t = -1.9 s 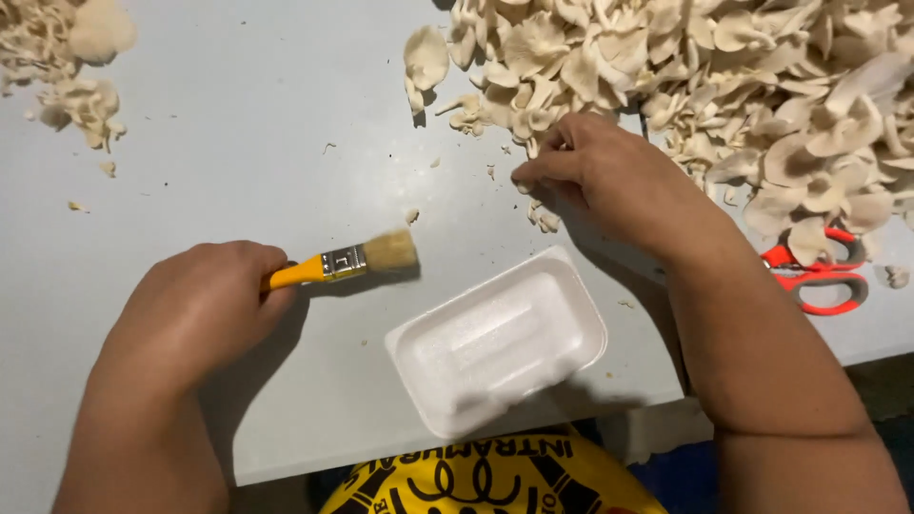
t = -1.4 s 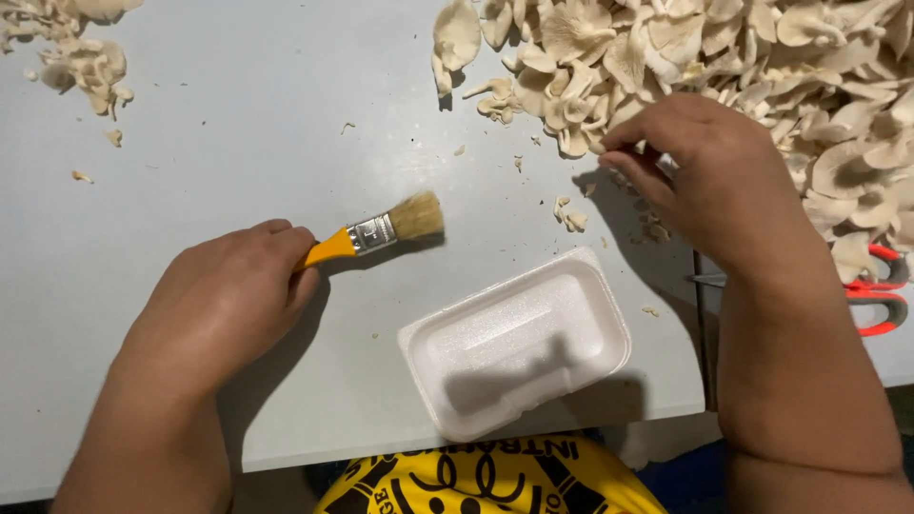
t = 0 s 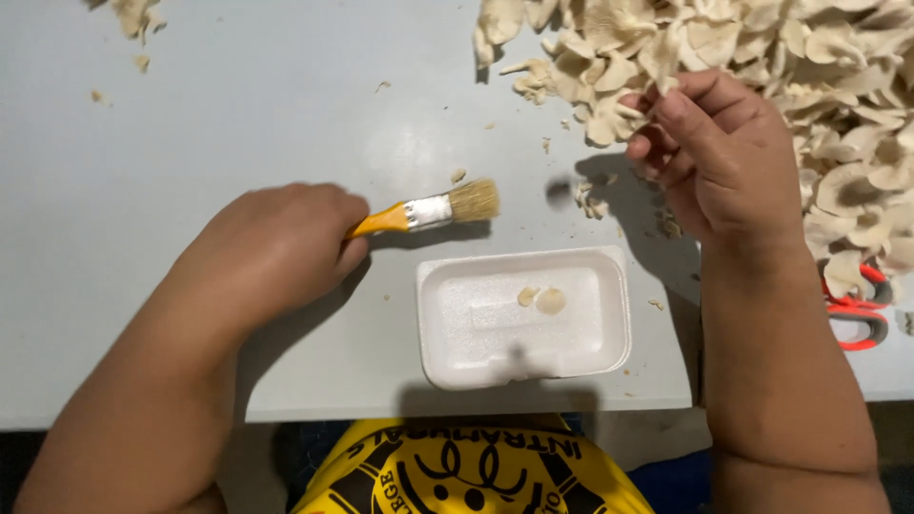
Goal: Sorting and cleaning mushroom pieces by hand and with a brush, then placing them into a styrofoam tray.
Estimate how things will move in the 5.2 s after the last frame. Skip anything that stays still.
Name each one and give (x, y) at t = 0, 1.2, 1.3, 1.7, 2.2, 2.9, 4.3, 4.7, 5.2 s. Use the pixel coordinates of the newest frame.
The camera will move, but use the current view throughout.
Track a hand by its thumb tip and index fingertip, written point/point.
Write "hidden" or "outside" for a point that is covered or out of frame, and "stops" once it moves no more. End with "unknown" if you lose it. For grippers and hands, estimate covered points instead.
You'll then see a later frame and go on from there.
yellow-handled brush: (421, 214) (437, 217) (442, 224) (422, 209) (425, 216) (435, 214) (431, 204) stops
cream mushroom piece: hidden (556, 165) (548, 158) (517, 237) (519, 303) stops
round-capped mushroom piece: hidden hidden hidden hidden hidden (671, 90) (519, 274) (510, 293) (512, 290)
left hand: (350, 242)/(338, 256) (365, 248)/(346, 264) (376, 252)/(356, 265) (362, 241)/(342, 259) (360, 241)/(340, 261) (367, 243)/(350, 262) (370, 233)/(359, 259) (372, 235)/(360, 258) (366, 237)/(348, 255)
right hand: (666, 97)/(670, 99) (577, 180)/(557, 161) (571, 178)/(565, 152) (563, 250)/(554, 236) (854, 59)/(883, 39) (669, 121)/(678, 89) (553, 277)/(528, 270) (536, 299)/(525, 291) (557, 319)/(525, 320)

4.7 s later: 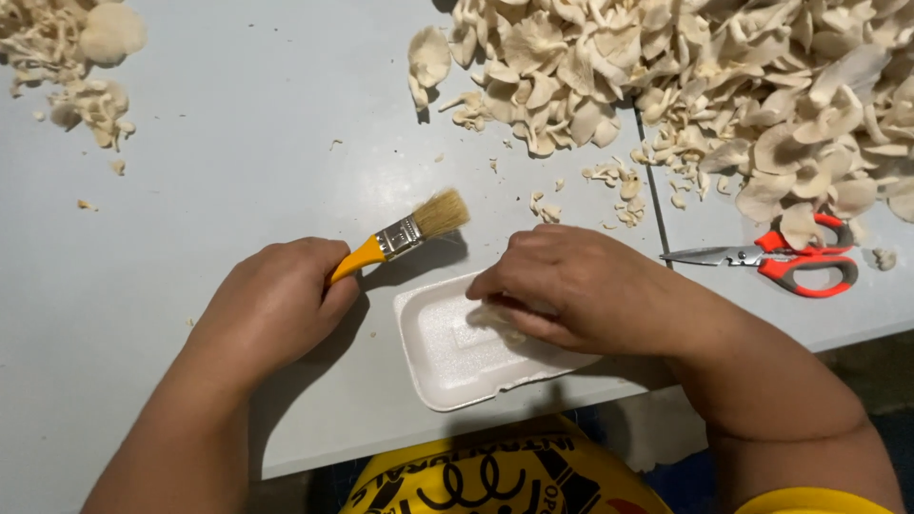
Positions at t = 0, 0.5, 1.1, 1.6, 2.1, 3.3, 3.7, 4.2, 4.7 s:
yellow-handled brush: (394, 240) (394, 243) (391, 242) (392, 241) (400, 227) (397, 252) (402, 254) (418, 241) (403, 238)
long-stemmed mushroom piece: hidden hidden hidden hidden hidden hidden hidden (543, 164) (520, 176)
left hand: (343, 279)/(336, 302) (339, 282)/(326, 302) (334, 280)/(317, 302) (333, 281)/(322, 301) (357, 269)/(344, 284) (343, 285)/(326, 303) (343, 284)/(322, 304) (355, 284)/(339, 306) (344, 286)/(329, 305)
right hand: (496, 308)/(487, 302) (518, 323)/(491, 330) (597, 129)/(589, 105) (588, 89)/(593, 78) (544, 144)/(534, 141) (686, 98)/(680, 85) (687, 114)/(662, 105) (550, 177)/(537, 182) (520, 186)/(526, 183)

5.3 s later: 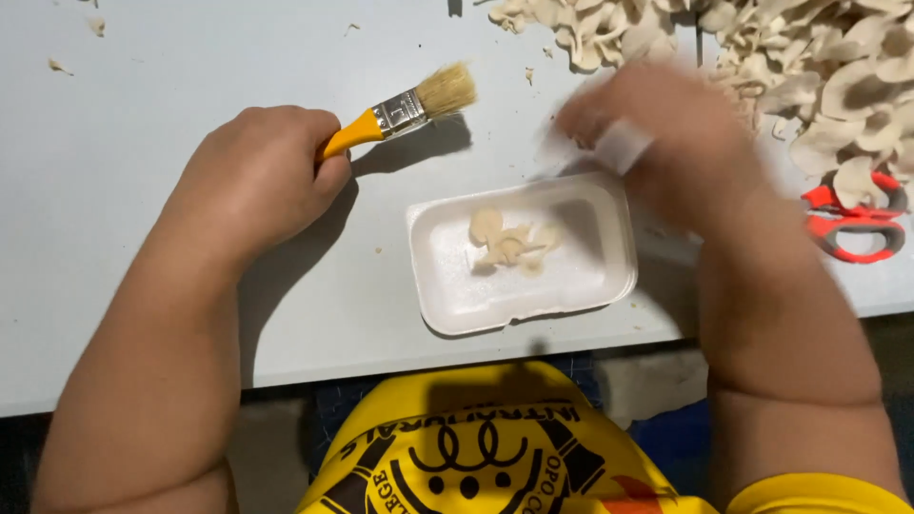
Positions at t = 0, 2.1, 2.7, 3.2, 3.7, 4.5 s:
yellow-handled brush: (396, 116) (412, 141) (414, 144) (426, 149) (423, 122) (348, 84)
broad-capped mushroom piece: hidden hidden (581, 46) (501, 124) (522, 131) (499, 219)
left hand: (321, 161)/(306, 183) (337, 172)/(323, 194) (333, 177)/(320, 195) (351, 183)/(341, 198) (361, 176)/(362, 191) (294, 142)/(280, 159)
right hand: (591, 140)/(569, 152) (639, 33)/(653, 38) (624, 43)/(589, 26) (523, 119)/(532, 112) (544, 113)/(557, 115) (539, 209)/(542, 226)

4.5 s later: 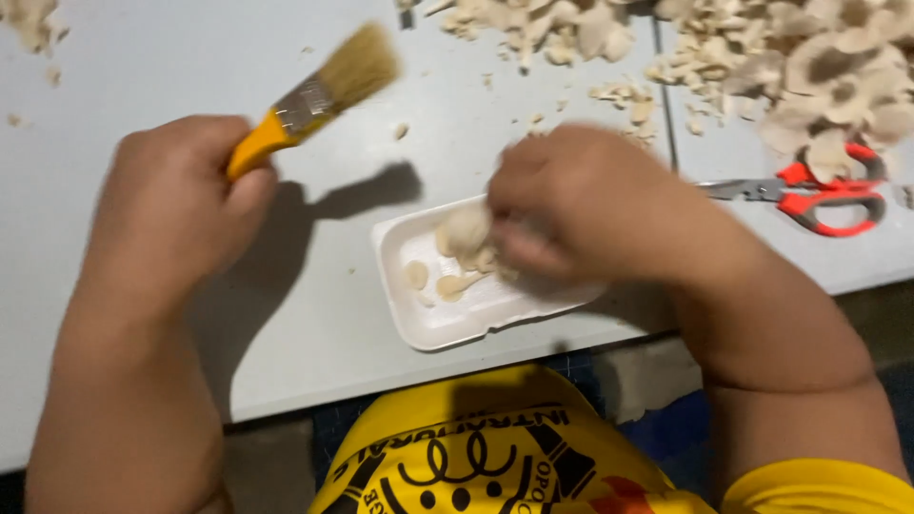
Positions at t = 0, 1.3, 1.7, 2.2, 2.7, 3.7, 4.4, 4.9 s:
yellow-handled brush: (301, 110) (384, 161) (368, 164) (360, 163) (393, 149) (407, 152) (404, 150) (338, 135)
broad-capped mushroom piece: (468, 228) (447, 241) stops
thin-stemmed mushroom piece: hidden hidden hidden (520, 50) (517, 66) (492, 99) (471, 91) (441, 283)
left hand: (253, 173)/(240, 190) (315, 201)/(318, 206) (286, 207)/(291, 214) (289, 204)/(281, 228) (322, 195)/(309, 210) (337, 194)/(325, 198) (301, 201)/(311, 209) (267, 186)/(252, 207)

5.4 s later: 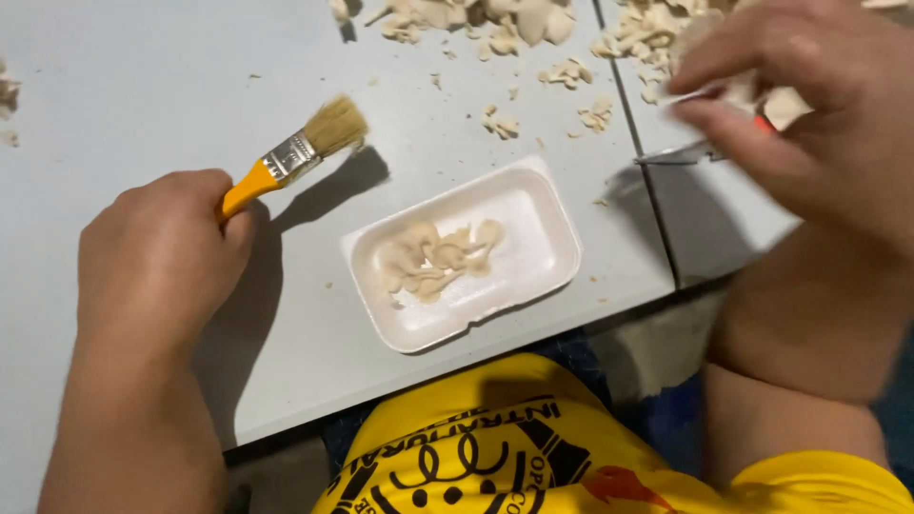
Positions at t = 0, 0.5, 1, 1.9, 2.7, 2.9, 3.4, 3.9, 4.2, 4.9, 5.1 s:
yellow-handled brush: (287, 160) (305, 160) (314, 165) (325, 172) (354, 180) (352, 179) (353, 179) (375, 186) (370, 183) (322, 161) (323, 164)
red-handled scissors: (721, 146) (780, 164) (791, 156) stops
small pale mushroom piece: hidden hidden hidden hidden (527, 53) (532, 57) (520, 62) (432, 144) (453, 117) (420, 305) (420, 305)
left hand: (230, 215)/(220, 245) (244, 218)/(238, 248) (248, 222)/(243, 246) (254, 222)/(250, 243) (281, 230)/(275, 251) (279, 229)/(272, 252) (280, 229)/(274, 251) (301, 235)/(295, 249) (295, 232)/(291, 246) (257, 216)/(250, 238) (257, 218)/(250, 241)
right hand: (667, 117)/(667, 99) (747, 184)/(733, 164) (620, 75)/(595, 44) (537, 77)/(531, 67) (528, 59)/(531, 67) (530, 52)/(529, 71) (519, 56)/(526, 57) (444, 145)/(447, 135) (457, 123)/(465, 118) (583, 67)/(579, 41) (630, 19)/(637, 13)

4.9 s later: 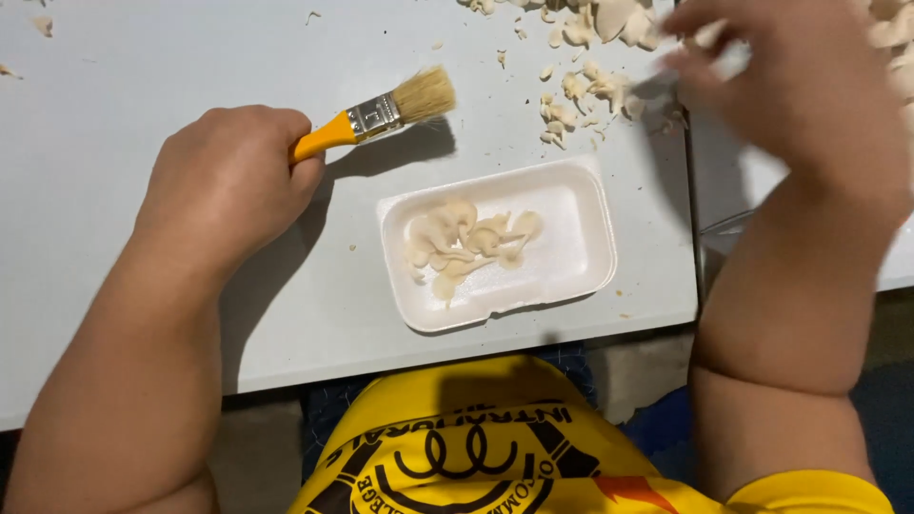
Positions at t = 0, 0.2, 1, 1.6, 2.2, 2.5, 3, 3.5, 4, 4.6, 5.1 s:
yellow-handled brush: (370, 117) (370, 120) (373, 123) (375, 126) (386, 136) (398, 131) (417, 143) (405, 131) (420, 140) (401, 109) (420, 124)
fan-shaped mushroom piece: hidden hidden hidden outside (499, 103) (537, 77) (497, 116) (541, 70) (539, 62) (496, 84) (534, 55)
left hand: (292, 161)/(281, 183) (292, 163)/(280, 186) (303, 162)/(289, 189) (305, 167)/(298, 192) (329, 168)/(315, 191) (322, 170)/(308, 191) (332, 179)/(325, 195) (324, 170)/(308, 191) (336, 182)/(322, 195) (332, 161)/(320, 185) (350, 176)/(335, 194)
right hand: (660, 70)/(663, 42) (713, 31)/(721, 26) outside outside (527, 116)/(516, 103) (560, 87)/(560, 28) (521, 119)/(522, 102) (570, 75)/(554, 63) (561, 73)/(535, 65) (532, 97)/(499, 81) (552, 73)/(541, 58)

